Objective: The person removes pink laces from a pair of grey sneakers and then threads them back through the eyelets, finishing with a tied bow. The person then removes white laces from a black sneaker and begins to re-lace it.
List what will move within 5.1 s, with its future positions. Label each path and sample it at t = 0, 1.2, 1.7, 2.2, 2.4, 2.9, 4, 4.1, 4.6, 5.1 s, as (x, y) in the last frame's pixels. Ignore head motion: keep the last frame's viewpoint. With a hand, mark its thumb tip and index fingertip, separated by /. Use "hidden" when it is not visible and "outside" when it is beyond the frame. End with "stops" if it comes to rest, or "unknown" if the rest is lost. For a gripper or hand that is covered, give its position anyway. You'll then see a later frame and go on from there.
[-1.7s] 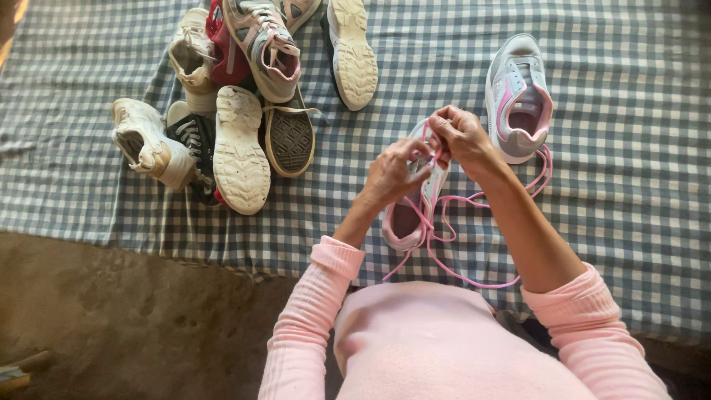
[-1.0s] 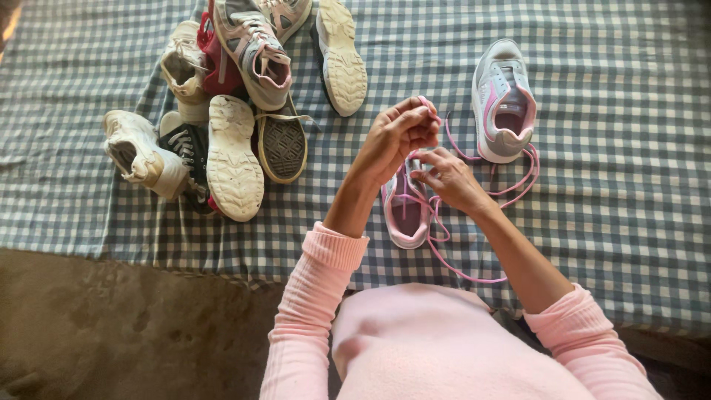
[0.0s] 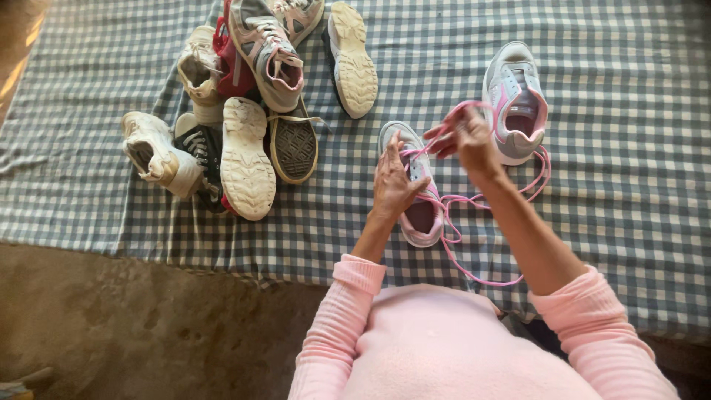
light grey sneaker with pink trim: (414, 187) (404, 185) (397, 189) (394, 191) (393, 194) (398, 191) (406, 203) (405, 204) (424, 191) (548, 71)
light grey sneaker with pink trim: (515, 103) (515, 103) (515, 103) (515, 103) (515, 103) (515, 103) (515, 103) (515, 103) (515, 103) (527, 68)
pink shoelace: (442, 156) (439, 230) (442, 119) (435, 148) (433, 157) (460, 105) (544, 113) (520, 153) (480, 243) (480, 243)
left hand: (430, 179)/(395, 129) (420, 186)/(391, 143) (425, 198)/(397, 148) (414, 165)/(408, 152) (398, 143)/(401, 143) (422, 184)/(406, 132) (421, 193)/(412, 160) (422, 200)/(411, 169) (386, 223)/(369, 188) (469, 166)/(464, 124)
right hand: (454, 113)/(445, 124) (398, 158)/(404, 151) (462, 51)/(464, 56) unknown

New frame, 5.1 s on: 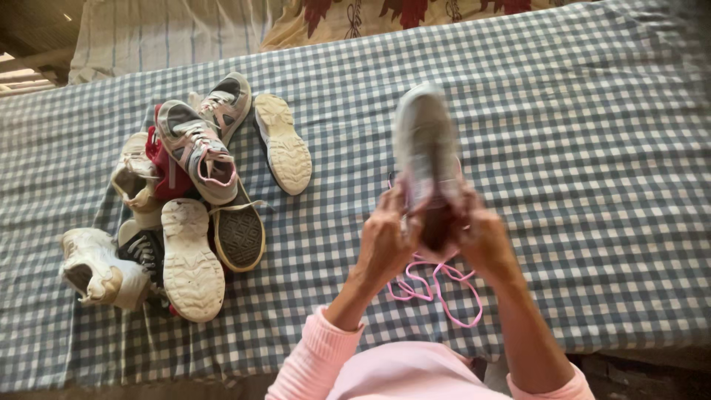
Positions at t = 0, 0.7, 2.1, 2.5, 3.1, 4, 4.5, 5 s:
light grey sneaker with pink trim: (429, 161) (500, 101) (498, 125) stops
light grey sneaker with pink trim: (432, 133) (441, 98) (463, 118) stops
pink shoelace: (447, 289) (447, 289) (421, 244) (435, 205) (429, 113) (402, 141) stops
pink shoelace: (411, 284) (411, 284) (405, 235) (423, 208) (416, 114) (387, 135) stops
dark grey and pale pink sneaker: (198, 151) (198, 151) (198, 151) (198, 151) (198, 151) (216, 129) (352, 231) (367, 249)
white shoelace: (202, 139) (202, 139) (202, 139) (202, 139) (202, 139) (202, 139) (202, 139) (372, 247)
left hand: (409, 218)/(397, 179) (442, 149)/(448, 137) (416, 217)/(412, 204) (417, 214)/(417, 216) (351, 182)/(354, 178) (253, 165)/(248, 157) (381, 281)/(383, 264) (362, 270)/(357, 246)
right hand: (449, 214)/(461, 184) (518, 129)/(511, 121) (427, 247)/(425, 226) (458, 166)/(449, 154) (442, 86)/(431, 74) (380, 193)/(373, 171) (370, 218)/(365, 204) (382, 269)/(373, 243)

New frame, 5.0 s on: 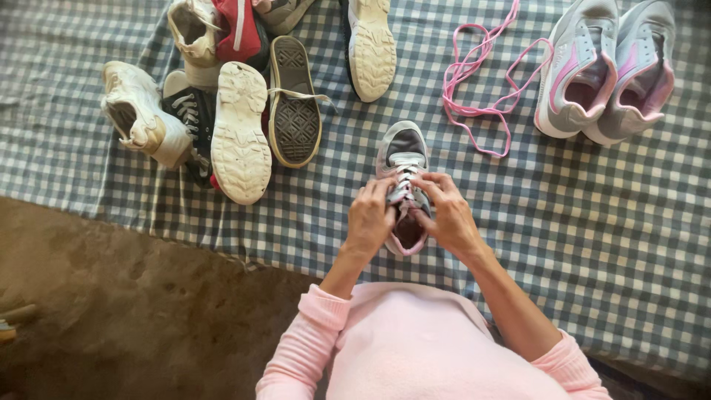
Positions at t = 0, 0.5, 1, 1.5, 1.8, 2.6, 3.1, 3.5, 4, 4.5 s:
dark grey and pale pink sneaker: (404, 187) (401, 196) (397, 199) (396, 202) (395, 199) (399, 202) (398, 201) (407, 200) (419, 202) (422, 199)
white shoelace: (405, 184) (404, 178) (404, 175) (406, 174) (409, 176) (430, 209) (389, 178) (400, 182) (422, 186) (432, 188)
left hand: (391, 207)/(393, 181) (392, 200)/(391, 187) (401, 198)/(401, 183) (409, 196)/(405, 187) (407, 194)/(407, 187) (390, 202)/(396, 200) (344, 187)/(306, 152) (395, 196)/(383, 164) (412, 199)/(414, 192) (380, 175)/(391, 178)
right hand: (413, 213)/(412, 182) (413, 203)/(402, 189) (418, 178)/(420, 182) (414, 196)/(412, 184) (420, 191)/(418, 186) (491, 192)/(487, 188) (405, 199)/(403, 189) (404, 203)/(409, 194) (420, 211)/(417, 201) (502, 202)/(485, 186)

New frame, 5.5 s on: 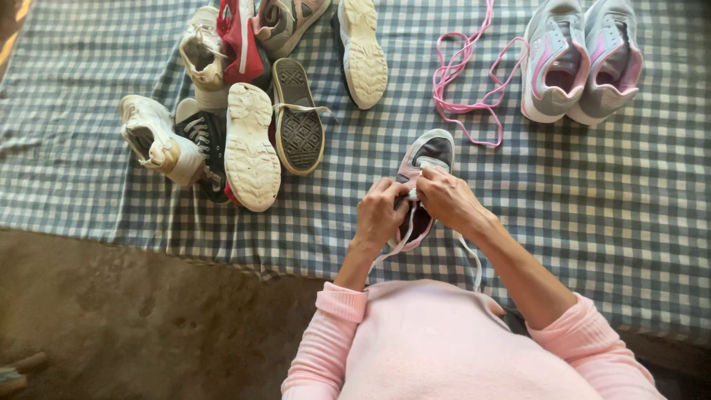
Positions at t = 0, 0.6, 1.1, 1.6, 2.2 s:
dark grey and pale pink sneaker: (423, 184) (430, 187) (447, 199) (427, 198) (425, 197)
white shoelace: (418, 191) (436, 194) (447, 211) (442, 196) (446, 182)
left hand: (406, 199)/(407, 187) (416, 200)/(416, 196) (430, 213)/(430, 210) (420, 212)/(421, 207) (408, 210)/(408, 208)
right hand: (420, 194)/(422, 190) (432, 196)/(434, 193) (440, 213)/(449, 217) (448, 198)/(450, 174) (512, 128)/(512, 127)

